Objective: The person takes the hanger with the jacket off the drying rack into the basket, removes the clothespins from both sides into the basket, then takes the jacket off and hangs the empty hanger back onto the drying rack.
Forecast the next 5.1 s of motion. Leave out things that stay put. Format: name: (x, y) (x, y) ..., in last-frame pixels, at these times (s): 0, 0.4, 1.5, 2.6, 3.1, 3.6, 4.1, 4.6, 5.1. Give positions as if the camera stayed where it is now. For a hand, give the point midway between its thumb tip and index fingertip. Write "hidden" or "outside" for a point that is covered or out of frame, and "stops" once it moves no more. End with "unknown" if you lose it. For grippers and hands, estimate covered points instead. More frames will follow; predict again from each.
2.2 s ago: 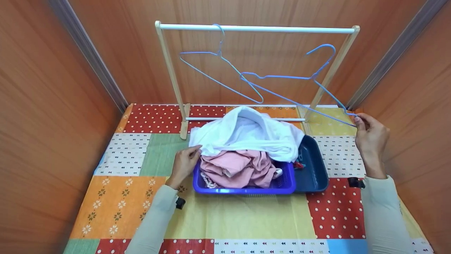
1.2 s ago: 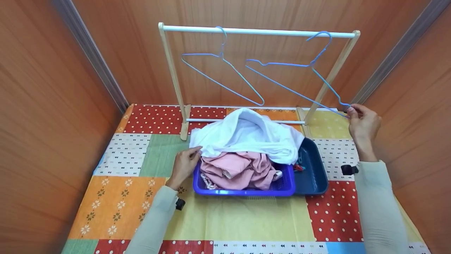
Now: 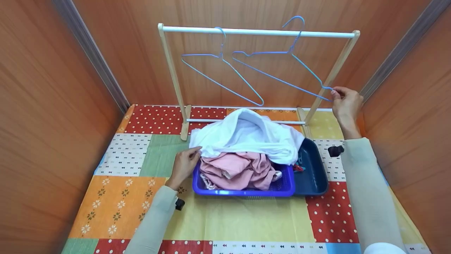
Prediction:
blue wire hanger: (288, 65) (283, 66) (280, 72) stops
left hand: (198, 150) (198, 150) (198, 150) (198, 149) (191, 145) (195, 150) (197, 149) (212, 152) (227, 165)
right hand: (330, 89) (325, 88) (319, 95) (310, 129) (293, 142) (285, 149) (285, 147) (275, 151) (261, 161)

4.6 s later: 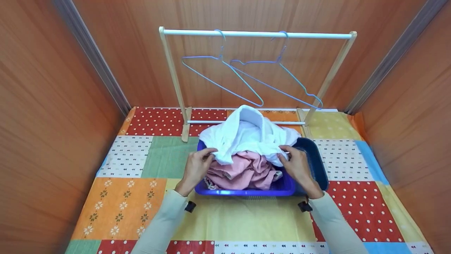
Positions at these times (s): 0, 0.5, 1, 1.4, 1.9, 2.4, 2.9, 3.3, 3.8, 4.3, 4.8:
left hand: (213, 153) (227, 165) (231, 182) (226, 171) (218, 147) (216, 132) (215, 125) (216, 124) (213, 131) (216, 124) (220, 121)
right hand: (275, 151) (261, 161) (251, 175) (261, 161) (278, 136) (277, 128) (269, 126) (268, 127) (267, 131) (271, 125) (272, 121)

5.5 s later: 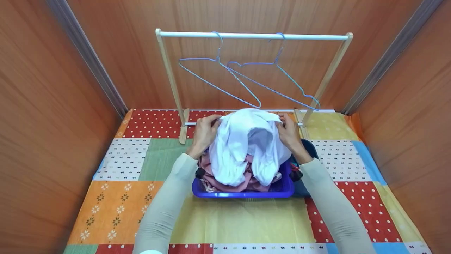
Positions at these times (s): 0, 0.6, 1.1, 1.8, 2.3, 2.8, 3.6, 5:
white hooded jacket: (247, 143) (246, 143) (245, 148) (246, 150) stops
left hand: (218, 119) (218, 114) (223, 135) (235, 172) (235, 183) (234, 183) (226, 142) (232, 127)
right hand: (273, 119) (271, 117) (259, 133) (245, 165) (239, 183) (240, 183) (249, 153) (244, 121)

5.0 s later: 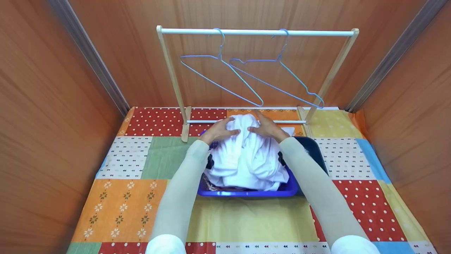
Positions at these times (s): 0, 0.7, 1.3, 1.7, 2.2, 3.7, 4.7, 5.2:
left hand: (234, 125) (227, 129) (230, 125) (235, 134) (232, 149) (224, 171) (226, 131) (234, 122)
right hand: (247, 119) (246, 125) (246, 122) (245, 125) (247, 142) (248, 168) (266, 135) (266, 127)

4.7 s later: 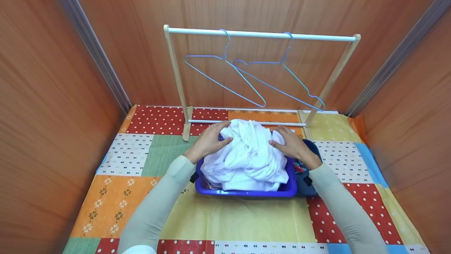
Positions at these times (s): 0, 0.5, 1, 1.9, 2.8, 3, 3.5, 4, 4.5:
left hand: (228, 131) (236, 122) (238, 124) (237, 132) (239, 130) (240, 133) (237, 136) (230, 148) (232, 157)
right hand: (268, 136) (267, 128) (263, 128) (256, 130) (260, 127) (261, 128) (259, 131) (254, 145) (243, 166)

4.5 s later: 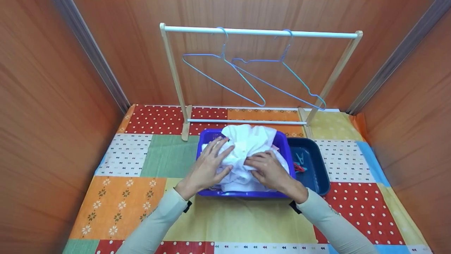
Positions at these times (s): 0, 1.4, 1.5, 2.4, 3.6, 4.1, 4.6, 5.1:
right hand: (242, 167) (242, 180) unknown

